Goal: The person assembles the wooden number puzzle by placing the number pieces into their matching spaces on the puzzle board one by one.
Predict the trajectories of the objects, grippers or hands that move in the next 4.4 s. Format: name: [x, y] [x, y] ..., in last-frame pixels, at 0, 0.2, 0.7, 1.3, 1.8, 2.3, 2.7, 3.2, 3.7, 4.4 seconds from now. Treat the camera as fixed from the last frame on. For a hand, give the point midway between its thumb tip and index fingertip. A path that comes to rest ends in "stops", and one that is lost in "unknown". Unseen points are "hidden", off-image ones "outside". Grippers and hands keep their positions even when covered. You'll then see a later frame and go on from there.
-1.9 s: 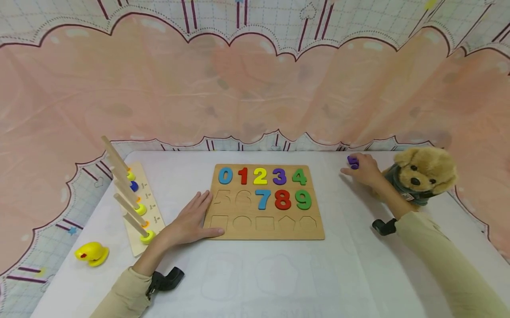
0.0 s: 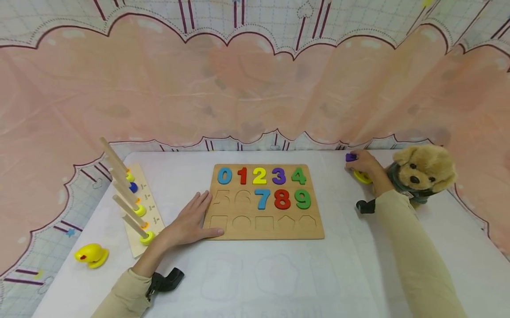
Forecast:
purple number 5 piece: [351, 157] [349, 157] [330, 156] [280, 172] [229, 193] [219, 199] [217, 196] [217, 197] [218, 199] [221, 199]
right hand: [344, 159] [340, 157] [320, 157] [269, 174] [220, 195] [210, 202] [210, 200] [210, 201] [211, 201] [278, 159]

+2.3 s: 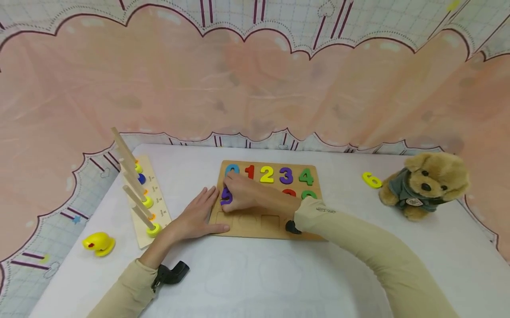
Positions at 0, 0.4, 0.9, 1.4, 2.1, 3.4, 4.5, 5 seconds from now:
right hand: [218, 197] [218, 196] [217, 197] [218, 197] [288, 158] [345, 161] [354, 161] [351, 165]

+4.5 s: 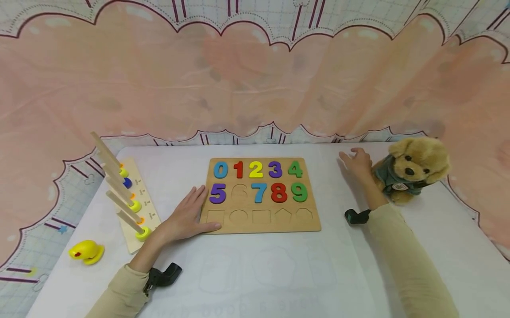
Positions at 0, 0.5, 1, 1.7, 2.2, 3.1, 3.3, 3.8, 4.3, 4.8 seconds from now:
yellow number 6 piece: hidden hidden hidden [346, 164] [344, 165] [341, 164] [342, 162] [299, 159] [260, 183] [254, 182]
right hand: [341, 151] [338, 155] [335, 157] [333, 162] [332, 163] [333, 164] [334, 161] [291, 158] [250, 185] [243, 179]

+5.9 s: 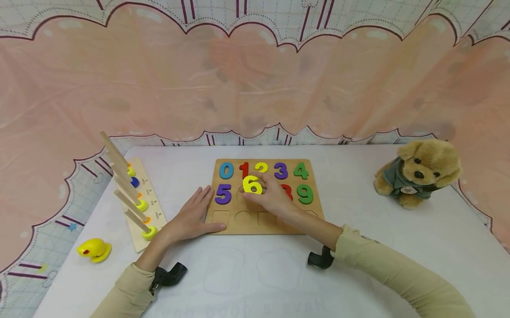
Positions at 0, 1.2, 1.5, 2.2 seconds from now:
yellow number 6 piece: [252, 185] [242, 191] stops
right hand: [241, 182] [233, 191] [234, 194] [234, 196]

